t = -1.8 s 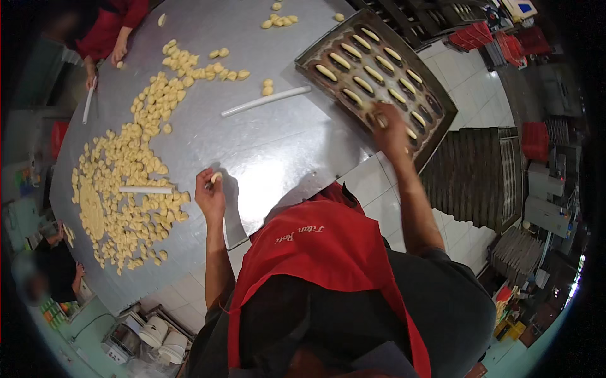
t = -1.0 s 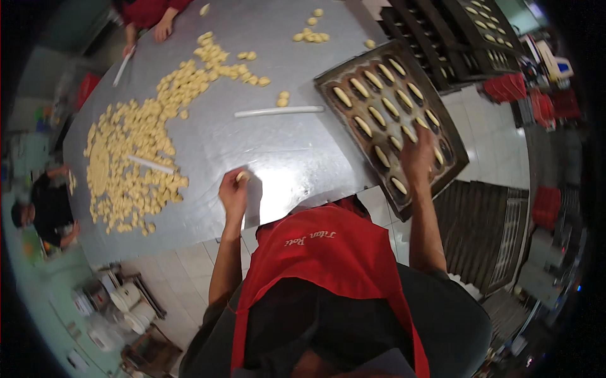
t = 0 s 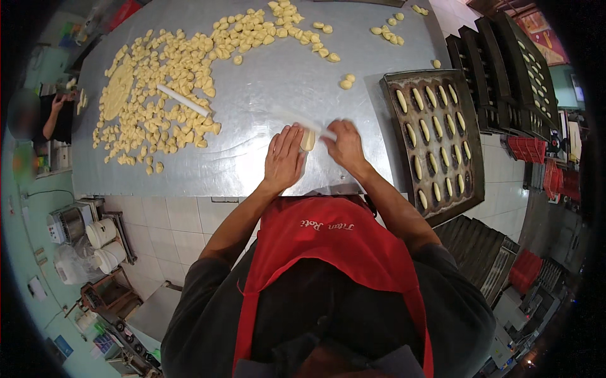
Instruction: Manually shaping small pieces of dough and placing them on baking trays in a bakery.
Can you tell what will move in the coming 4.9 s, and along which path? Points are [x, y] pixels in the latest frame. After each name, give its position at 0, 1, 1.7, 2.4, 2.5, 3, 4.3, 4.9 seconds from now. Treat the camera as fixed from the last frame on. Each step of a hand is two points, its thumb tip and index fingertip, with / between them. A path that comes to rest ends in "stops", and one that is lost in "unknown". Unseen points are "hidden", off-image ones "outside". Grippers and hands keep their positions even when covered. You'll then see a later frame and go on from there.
metal baking tray with oval molds: [435, 144] [435, 144] [435, 144] [435, 144] [433, 142] [506, 135] [542, 76] [542, 76]
metal baking tray with oval molds: [500, 272] [500, 272] [500, 272] [500, 272] [500, 272] [500, 272] [500, 272] [483, 279]
white rolling pin: [305, 123] [338, 87] stops
small dough piece: [308, 140] hidden [452, 171] [468, 179] [468, 179] [468, 179] hidden hidden
left hand: [303, 151]/[299, 127] [262, 145]/[255, 130] [250, 143]/[244, 129] [346, 141]/[344, 127] [363, 126]/[360, 116] [438, 5]/[460, 17] [495, 143]/[495, 141] [490, 241]/[497, 232]
right hand: [323, 143]/[324, 129] [282, 123]/[290, 98] [443, 172]/[448, 167] [410, 215]/[418, 209] [408, 224]/[414, 216] [491, 259]/[497, 233] [496, 216]/[498, 218] [446, 316]/[444, 315]

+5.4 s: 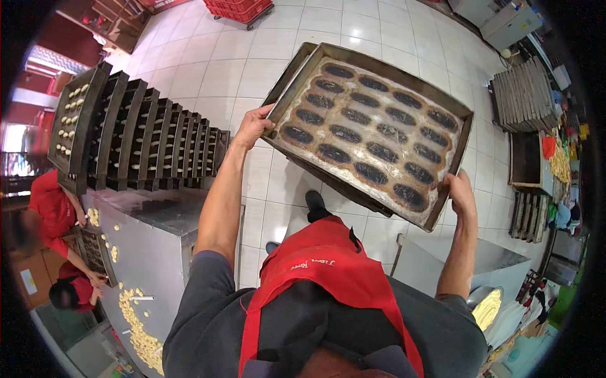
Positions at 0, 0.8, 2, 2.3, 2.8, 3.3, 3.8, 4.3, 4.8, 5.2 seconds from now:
metal baking tray with oval molds: [369, 132] [215, 220] [150, 267] stops
white rolling pin: [142, 298] [142, 298] [143, 294] [162, 300] [163, 299] [160, 289] [140, 286] [162, 295] [171, 307] [131, 275]
small dough piece: hidden hidden hidden hidden hidden [140, 318] [173, 337] [163, 313] stops
left hand: [271, 125]/[280, 103] [170, 300]/[168, 285] [142, 304]/[135, 302] [133, 276]/[128, 277] [139, 302]/[134, 300] [150, 314]/[145, 311] [174, 332]/[171, 333] [173, 315]/[168, 311] [164, 315]/[152, 315] [170, 315]/[161, 313]
right hand: [445, 179]/[445, 168] [292, 211]/[288, 207] [165, 298]/[154, 292] [180, 299]/[173, 292] [179, 301]/[172, 295] [173, 302]/[162, 289] [146, 296]/[139, 286] [164, 299]/[158, 296] [169, 309]/[158, 304] [168, 304]/[161, 305]

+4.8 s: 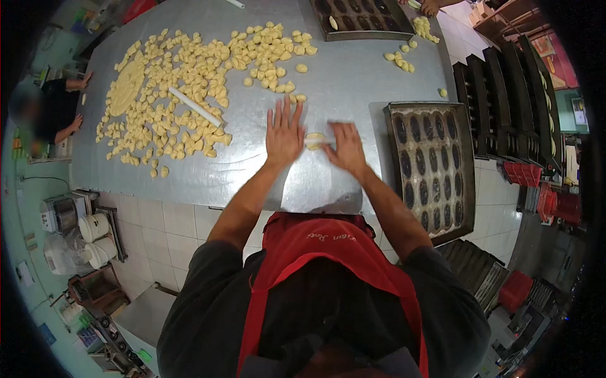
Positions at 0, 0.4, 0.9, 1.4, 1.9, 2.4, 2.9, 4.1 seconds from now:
white rolling pin: [312, 141] [363, 76] [363, 76] [363, 76] [363, 76] [353, 85] [303, 139] [341, 92]
small dough piece: [314, 141] [320, 148] [314, 153] [309, 160] [416, 127] [400, 132] stops
small dough piece: hidden hidden hidden [256, 85] [268, 146] [289, 145] [310, 144] hidden
left hand: [302, 131]/[296, 106] [318, 153]/[313, 132] [285, 161]/[282, 150] [261, 90]/[254, 83] [268, 147]/[267, 144] [312, 156]/[313, 140] [296, 126]/[288, 101] [190, 139]/[184, 136]
right hand: [324, 149]/[329, 128] [332, 147]/[326, 132] [300, 153]/[302, 130] [308, 163]/[311, 146] [408, 132]/[413, 126] [350, 107]/[358, 100] [317, 139]/[318, 123] [291, 140]/[297, 115]

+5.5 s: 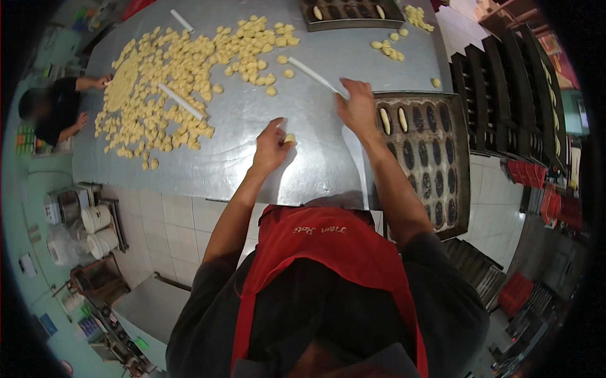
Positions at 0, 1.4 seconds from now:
left hand: [283, 143]/[283, 129] [268, 157]/[262, 140]
right hand: [342, 96]/[347, 82] [286, 135]/[277, 120]

